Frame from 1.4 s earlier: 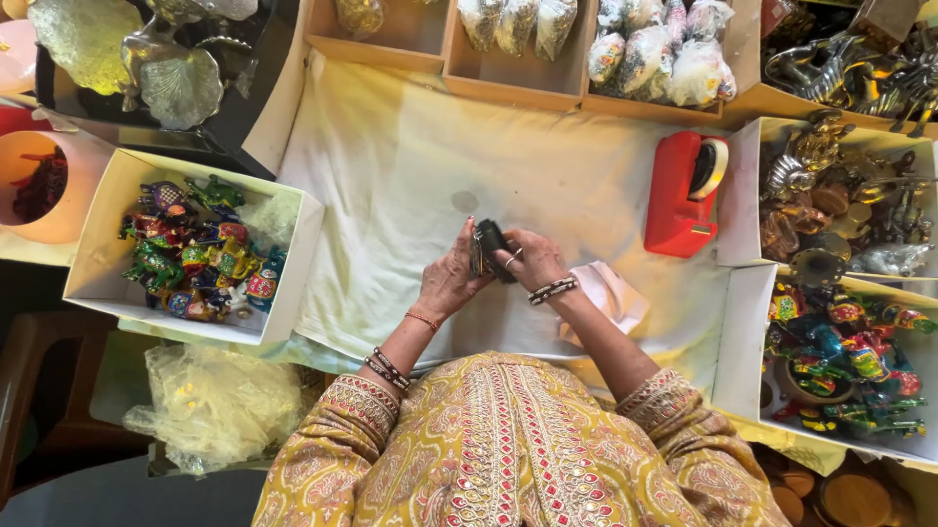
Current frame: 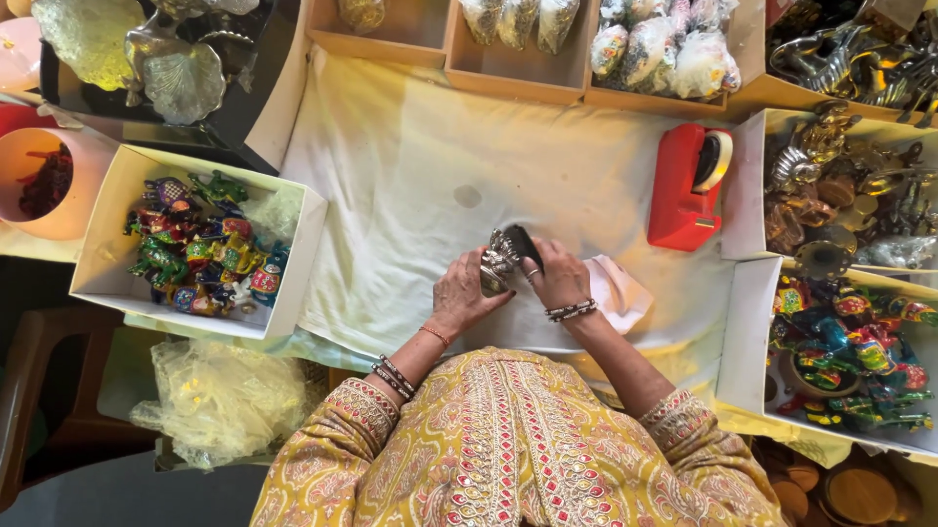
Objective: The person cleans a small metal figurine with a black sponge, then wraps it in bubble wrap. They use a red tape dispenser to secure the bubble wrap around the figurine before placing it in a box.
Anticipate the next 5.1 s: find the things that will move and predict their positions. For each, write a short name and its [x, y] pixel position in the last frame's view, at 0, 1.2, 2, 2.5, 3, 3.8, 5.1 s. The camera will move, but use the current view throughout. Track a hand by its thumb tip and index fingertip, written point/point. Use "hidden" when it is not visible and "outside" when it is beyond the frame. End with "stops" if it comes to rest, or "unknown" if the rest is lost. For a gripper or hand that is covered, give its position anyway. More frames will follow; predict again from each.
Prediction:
black sponge brush: [523, 249] [519, 239] [520, 252] [529, 248] [519, 237] [501, 244] [517, 277]
left hand: [512, 295]/[482, 247] [495, 286]/[465, 242] [485, 284]/[466, 246] [490, 286]/[467, 241] [468, 278]/[485, 234] [476, 284]/[465, 234] [485, 286]/[470, 237]
right hand: [526, 260]/[535, 238] [523, 254]/[531, 231] [524, 264]/[535, 241] [530, 257]/[541, 241] [522, 246]/[531, 225] [500, 257]/[512, 237] [518, 291]/[526, 275]

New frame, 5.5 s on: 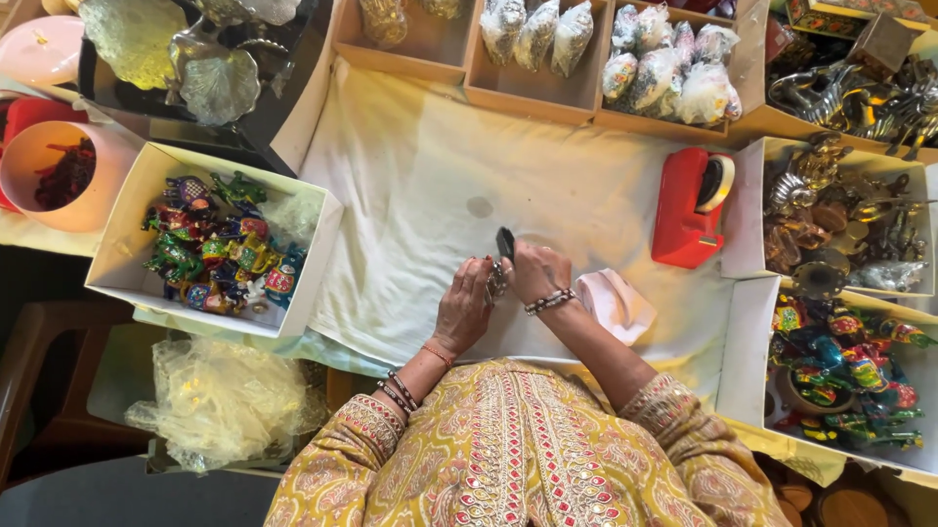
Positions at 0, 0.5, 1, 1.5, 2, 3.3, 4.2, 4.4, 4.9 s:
black sponge brush: [506, 246] [522, 297] [537, 286] [520, 251] [534, 248] [546, 267] [519, 244] [539, 236] [558, 270]
right hand: [504, 260]/[520, 254] [525, 312]/[533, 297] [536, 298]/[544, 277] [518, 262]/[528, 242] [529, 254]/[545, 242] [541, 269]/[555, 254] [516, 254]/[529, 237] [532, 245]/[549, 235] [554, 273]/[571, 259]

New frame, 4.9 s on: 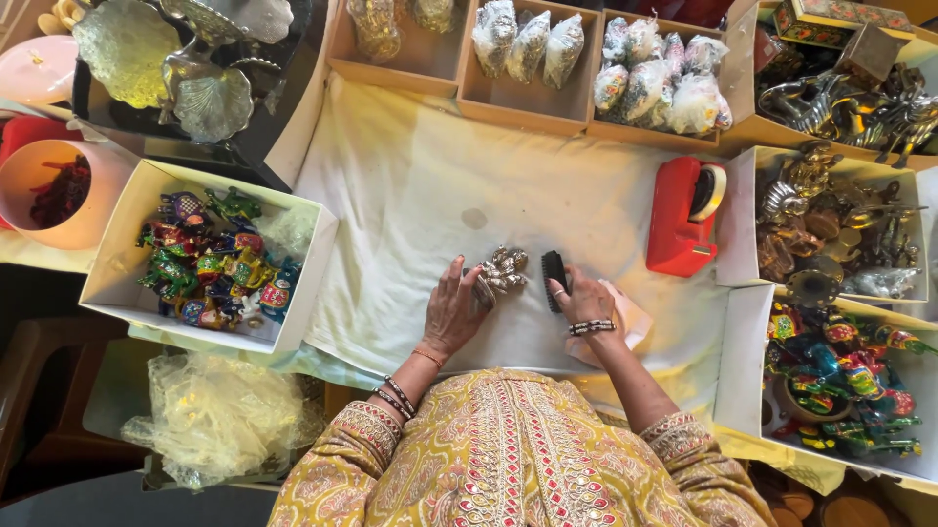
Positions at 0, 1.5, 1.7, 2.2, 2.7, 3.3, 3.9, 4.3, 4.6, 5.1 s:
small metal figurine: [498, 274] [459, 280] [461, 277] [463, 272] [463, 273] [460, 275] [463, 271] stops
black sponge brush: [554, 280] [470, 269] [481, 259] [486, 263] [483, 265] [477, 237] [501, 258] [497, 251] [491, 246] [494, 303]
left hand: [490, 305]/[475, 265] [478, 302]/[447, 258] [479, 305]/[444, 257] [477, 304]/[445, 259] [476, 304]/[448, 260] [478, 305]/[439, 252] [477, 305]/[440, 251] [477, 305]/[440, 251] [477, 305]/[440, 253] [478, 307]/[448, 256]
right hand: [550, 283]/[566, 268] [474, 279]/[479, 264] [481, 270]/[489, 252] [486, 278]/[495, 260] [484, 280]/[493, 262] [480, 247]/[492, 240] [497, 271]/[511, 257] [497, 262]/[514, 253] [491, 257]/[507, 245] [499, 316]/[506, 302]

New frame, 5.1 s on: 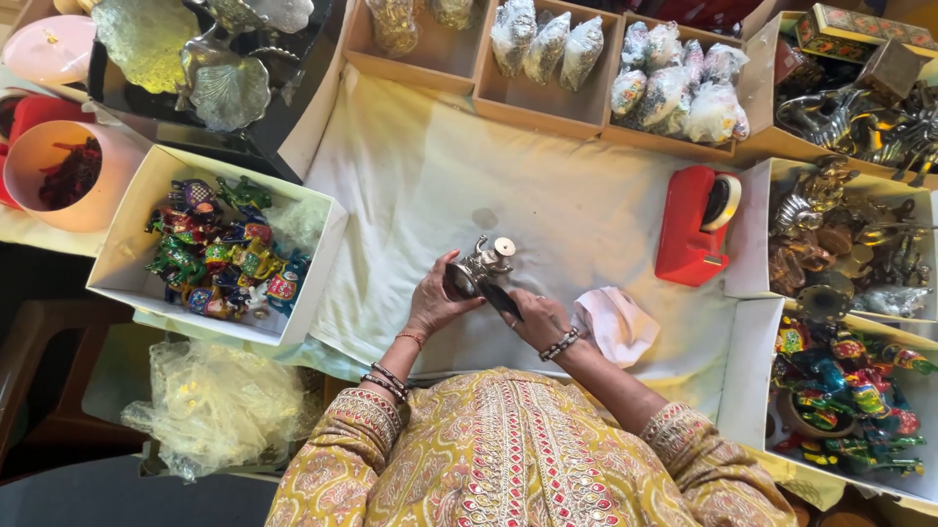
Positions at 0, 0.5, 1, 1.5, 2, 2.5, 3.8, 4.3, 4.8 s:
black sponge brush: [500, 300] [495, 269] [490, 259] [535, 257] [566, 286] [564, 285] [477, 279] [502, 262] [511, 265]
left hand: [483, 302]/[456, 250] [480, 298]/[454, 251] [480, 296]/[455, 253] [481, 297]/[453, 250] [482, 294]/[461, 250] [473, 253]/[485, 280] [498, 311]/[444, 252] [498, 310]/[448, 253] [498, 311]/[452, 255]
right hand: [503, 313]/[512, 299] [496, 284]/[507, 265] [493, 272]/[503, 258] [532, 266]/[547, 256] [566, 285]/[576, 282] [564, 283]/[573, 283] [484, 285]/[488, 267] [502, 275]/[515, 259] [511, 273]/[524, 258]

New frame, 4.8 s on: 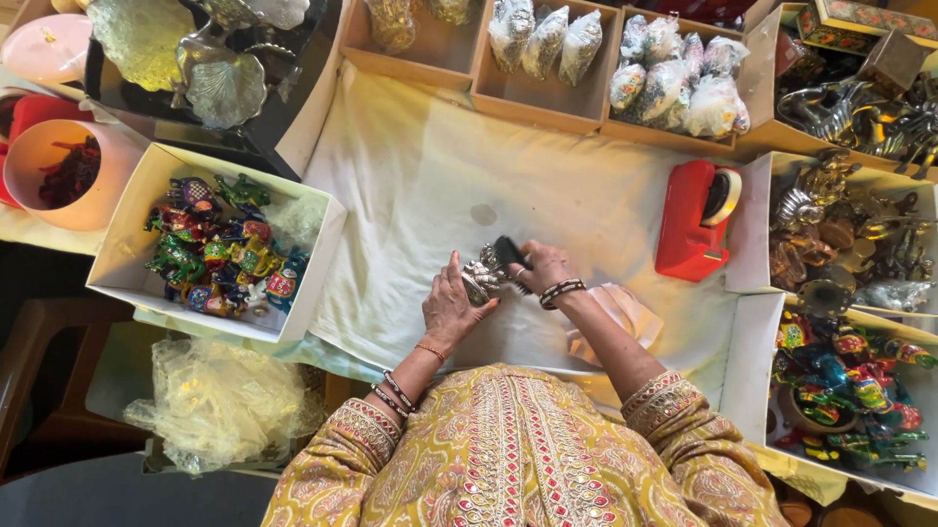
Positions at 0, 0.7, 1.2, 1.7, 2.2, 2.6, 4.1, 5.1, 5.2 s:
small metal figurine: [484, 275] [483, 272] [479, 277] [486, 271] [497, 268] [499, 273] [528, 190] [497, 189] [497, 189]
black sponge brush: [511, 261] [511, 253] [502, 269] [525, 250] [577, 282] [582, 281] [589, 272] [576, 276] [572, 277]
left hand: [498, 306]/[452, 250] [497, 307]/[453, 250] [495, 307]/[453, 250] [495, 305]/[453, 250] [500, 270]/[484, 243] [510, 256]/[502, 250] [523, 191]/[526, 171] [449, 305]/[443, 273] [450, 303]/[442, 272]
right hand: [512, 269]/[524, 253] [512, 265]/[522, 249] [506, 272]/[515, 258] [523, 261]/[538, 248] [573, 283]/[585, 279] [573, 280]/[585, 277] stops

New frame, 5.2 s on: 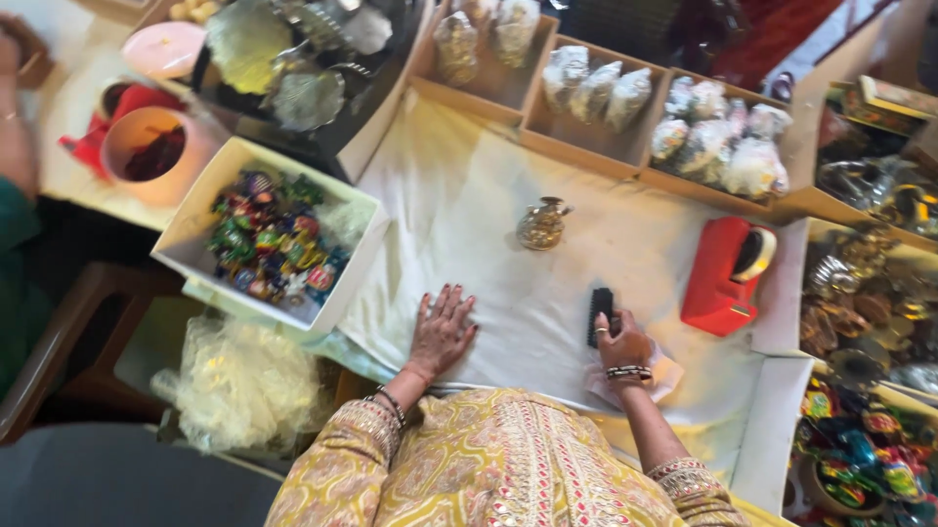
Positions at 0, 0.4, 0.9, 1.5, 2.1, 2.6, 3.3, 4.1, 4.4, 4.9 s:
black sponge brush: [601, 316] [585, 321] [585, 291] stops
left hand: [475, 325]/[472, 294] [476, 330]/[471, 300] [413, 360]/[415, 356] [295, 401]/[289, 399] [340, 388]/[329, 370] [325, 382]/[324, 375] [374, 462]/[364, 461] [297, 343]/[285, 340] [287, 337]/[266, 345] [344, 400]/[313, 376]
right hand: [599, 316]/[614, 314] [601, 313]/[614, 312] [636, 306]/[645, 309] [633, 305]/[639, 300] [604, 294]/[608, 294] [542, 273]/[544, 269] [456, 347]/[458, 342] [482, 334]/[498, 334] [479, 330]/[496, 331] [435, 334]/[445, 331]

